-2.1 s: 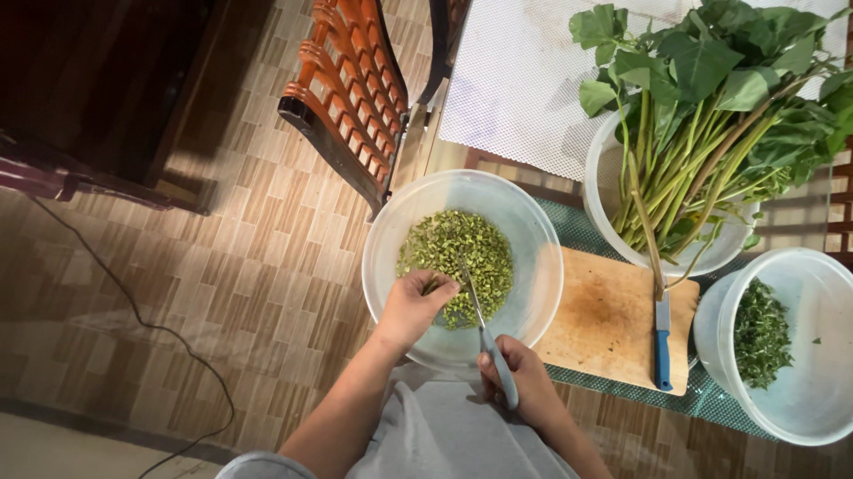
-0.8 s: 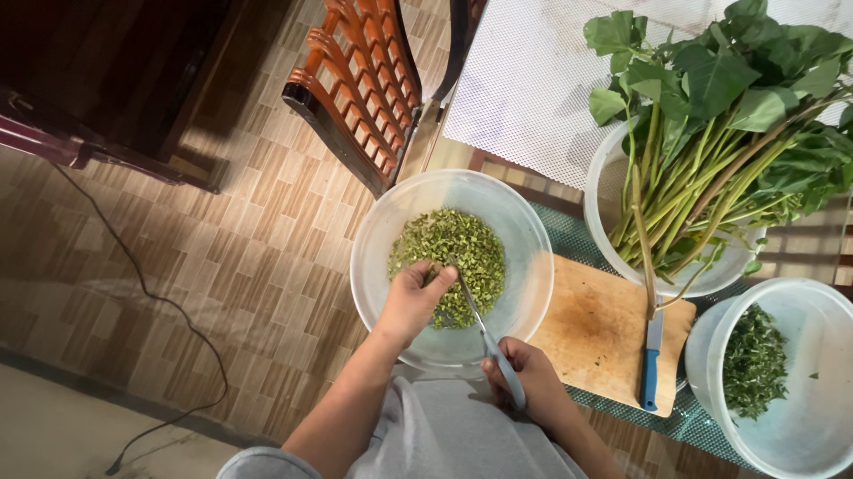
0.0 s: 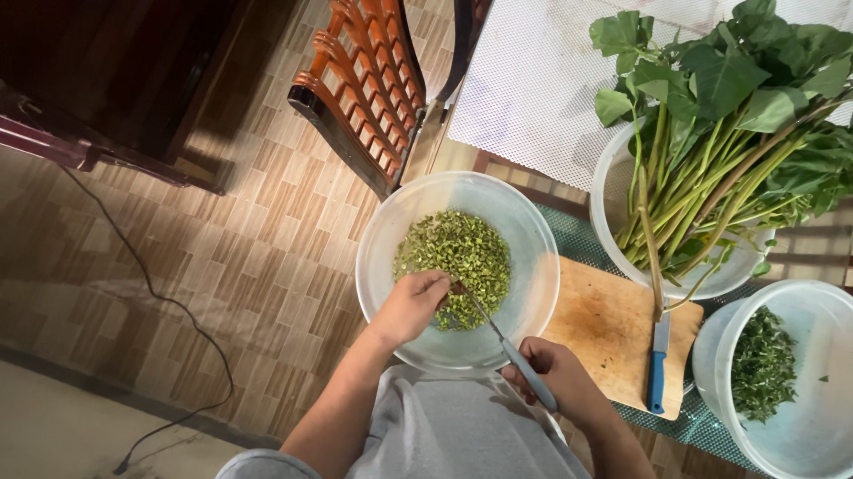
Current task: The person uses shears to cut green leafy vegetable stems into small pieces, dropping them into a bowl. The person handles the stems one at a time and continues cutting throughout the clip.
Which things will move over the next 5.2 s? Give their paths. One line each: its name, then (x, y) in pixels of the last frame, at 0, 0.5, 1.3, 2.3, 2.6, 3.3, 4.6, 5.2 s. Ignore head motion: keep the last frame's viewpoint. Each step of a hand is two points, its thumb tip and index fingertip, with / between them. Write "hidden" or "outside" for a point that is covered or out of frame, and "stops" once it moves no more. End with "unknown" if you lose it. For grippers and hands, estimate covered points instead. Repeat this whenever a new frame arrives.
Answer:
left hand: (447, 280)/(454, 293) (448, 277)/(453, 282) (458, 277)/(455, 283) (456, 276)/(455, 280) (458, 279)/(454, 281) (457, 277)/(454, 283) (468, 283)/(461, 288) (444, 274)/(460, 282)
right hand: (505, 371)/(524, 374) (504, 366)/(517, 374) (494, 359)/(502, 371) stops

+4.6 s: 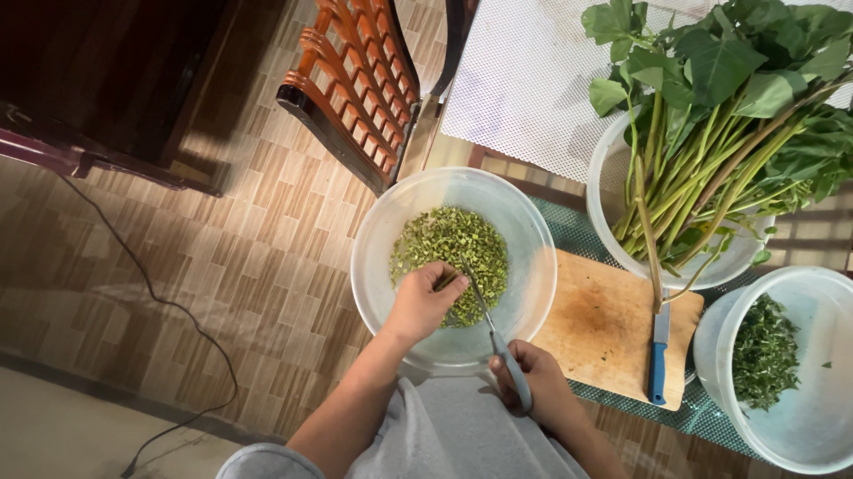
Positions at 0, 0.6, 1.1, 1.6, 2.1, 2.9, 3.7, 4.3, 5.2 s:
left hand: (466, 280)/(460, 285) (442, 272)/(458, 280) (446, 279)/(426, 224) (453, 275)/(451, 267) (456, 282)/(456, 283) (449, 281)/(459, 276) (447, 283)/(443, 262) (454, 285)/(447, 286) (454, 283)/(449, 286)

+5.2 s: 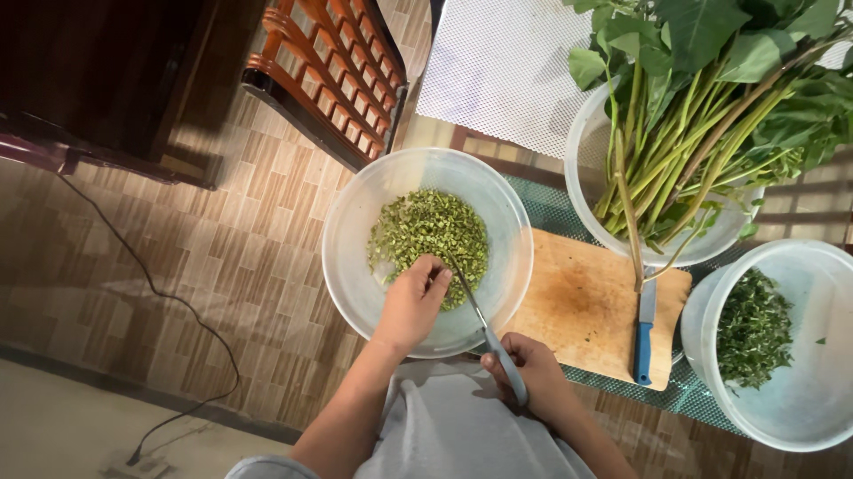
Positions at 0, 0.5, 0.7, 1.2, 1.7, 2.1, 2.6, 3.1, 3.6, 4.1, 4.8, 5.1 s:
gray-handled shears: (488, 333) (487, 336) (486, 335) (525, 339) (667, 309) (699, 291) (829, 123) outside outside (800, 230) (721, 314) (794, 328)
long green leafy stem: hidden hidden hidden hidden hidden (722, 134) (771, 102) (816, 116) outside (705, 290) (695, 234) (730, 270)
bare brownish-green stalk: (629, 213) (629, 213) (629, 213) (629, 213) (629, 213) (671, 226) (697, 202) (639, 237) (608, 239) (583, 235) stops
left hand: (448, 273)/(443, 276) (452, 274)/(444, 279) (454, 274)/(444, 279) (504, 208)/(503, 193) (672, 179)/(672, 162) (708, 151)/(692, 160) (739, 136)/(734, 114) (693, 190)/(685, 166) (632, 247)/(626, 224) (710, 244)/(720, 251) (697, 244)/(706, 235) (697, 287)/(713, 265)
right hand: (485, 357)/(503, 366) (484, 357)/(500, 369) (483, 360)/(501, 372) (519, 363)/(528, 370) (657, 331)/(652, 334) (682, 311)/(676, 307) (791, 142)/(780, 149) (844, 62)/(840, 63) outside (732, 257)/(726, 254) (679, 319)/(687, 320) (721, 332)/(762, 323)

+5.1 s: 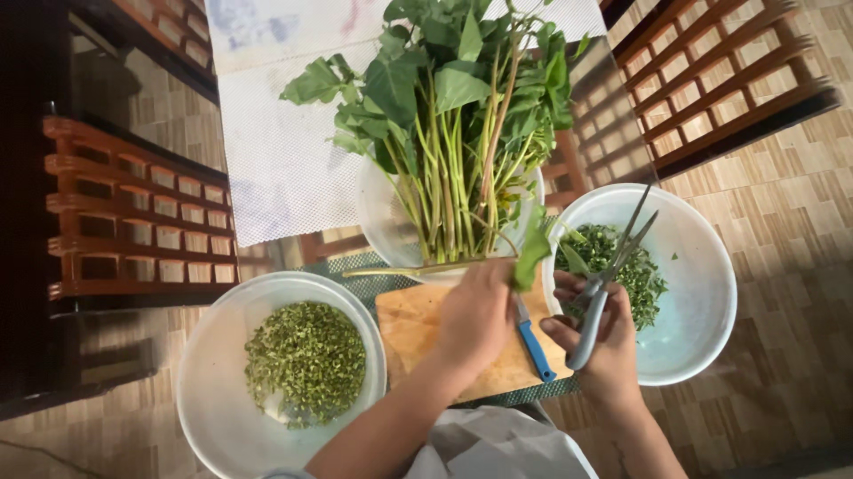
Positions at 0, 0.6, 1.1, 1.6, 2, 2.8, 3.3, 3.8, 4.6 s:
gray-handled shears: (600, 286) (634, 256) (656, 275) (659, 272) (670, 275) (634, 363) (657, 341) (656, 287) (659, 286)
long green leafy stem: (526, 263) (543, 327) (551, 337) (549, 343) (549, 340) (530, 341) (534, 339) (531, 341) (537, 345)
left hand: (512, 291)/(510, 267) (574, 322)/(576, 288) (614, 314)/(610, 303) (601, 320)/(606, 301) (605, 314)/(604, 310) (593, 301)/(592, 301) (603, 308)/(598, 306) (604, 312)/(603, 306) (604, 310)/(610, 293)
right hand: (547, 323)/(580, 291) (592, 294)/(610, 276) (615, 304)/(631, 290) (626, 308)/(637, 289) (632, 307)/(646, 290) (635, 390)/(636, 392) (644, 369)/(644, 359) (622, 312)/(636, 301) (621, 308)/(641, 301)

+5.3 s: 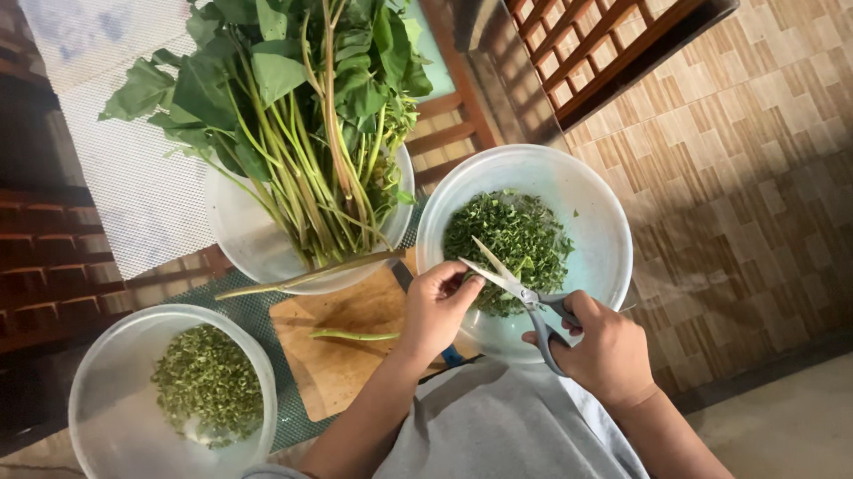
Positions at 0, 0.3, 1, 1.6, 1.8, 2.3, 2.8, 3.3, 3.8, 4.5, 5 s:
gray-handled shears: (528, 298) (527, 300) (528, 310) (514, 307) (511, 308) (536, 308) (549, 304) (542, 310) (539, 313) (527, 314) (527, 313)
right hand: (522, 335)/(568, 320) (527, 335)/(570, 326) (529, 351)/(570, 335) (509, 351)/(553, 336) (505, 344)/(549, 340) (543, 350)/(581, 324) (553, 345)/(593, 326) (549, 342)/(586, 327) (539, 355)/(578, 330) (523, 358)/(559, 340) (525, 347)/(566, 340)

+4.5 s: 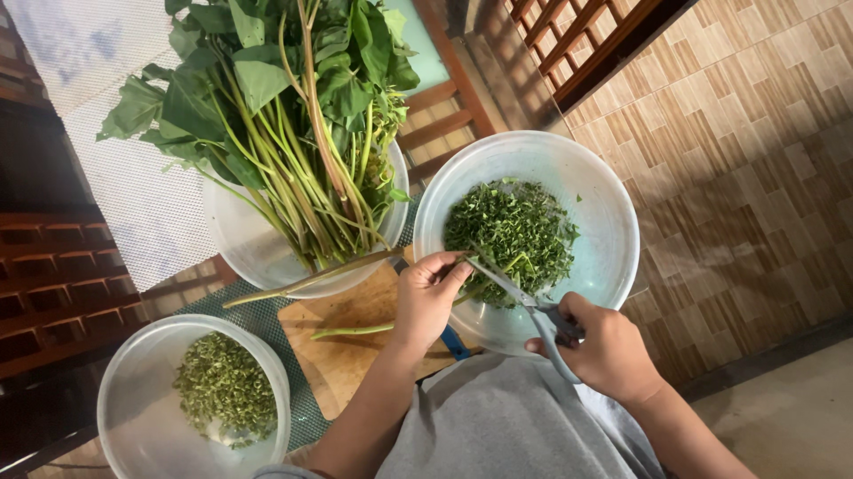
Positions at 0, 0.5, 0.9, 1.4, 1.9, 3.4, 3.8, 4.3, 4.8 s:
gray-handled shears: (529, 302) (530, 301) (534, 301) (544, 300) (550, 302) (508, 262) (497, 264) (506, 251) (514, 249)
left hand: (469, 267)/(471, 256) (473, 268)/(473, 260) (474, 271)/(476, 266) (480, 274)/(480, 269) (483, 282)/(477, 275) (488, 285)/(492, 289) (489, 288)/(495, 292) (488, 286)/(491, 277) (483, 280)/(483, 277)
right hand: (527, 347)/(564, 326) (529, 335)/(571, 326) (533, 343)/(572, 321) (543, 338)/(583, 323) (555, 334)/(597, 317) (506, 297)/(514, 271) (496, 298)/(505, 276) (498, 285)/(507, 264) (499, 285)/(512, 265)

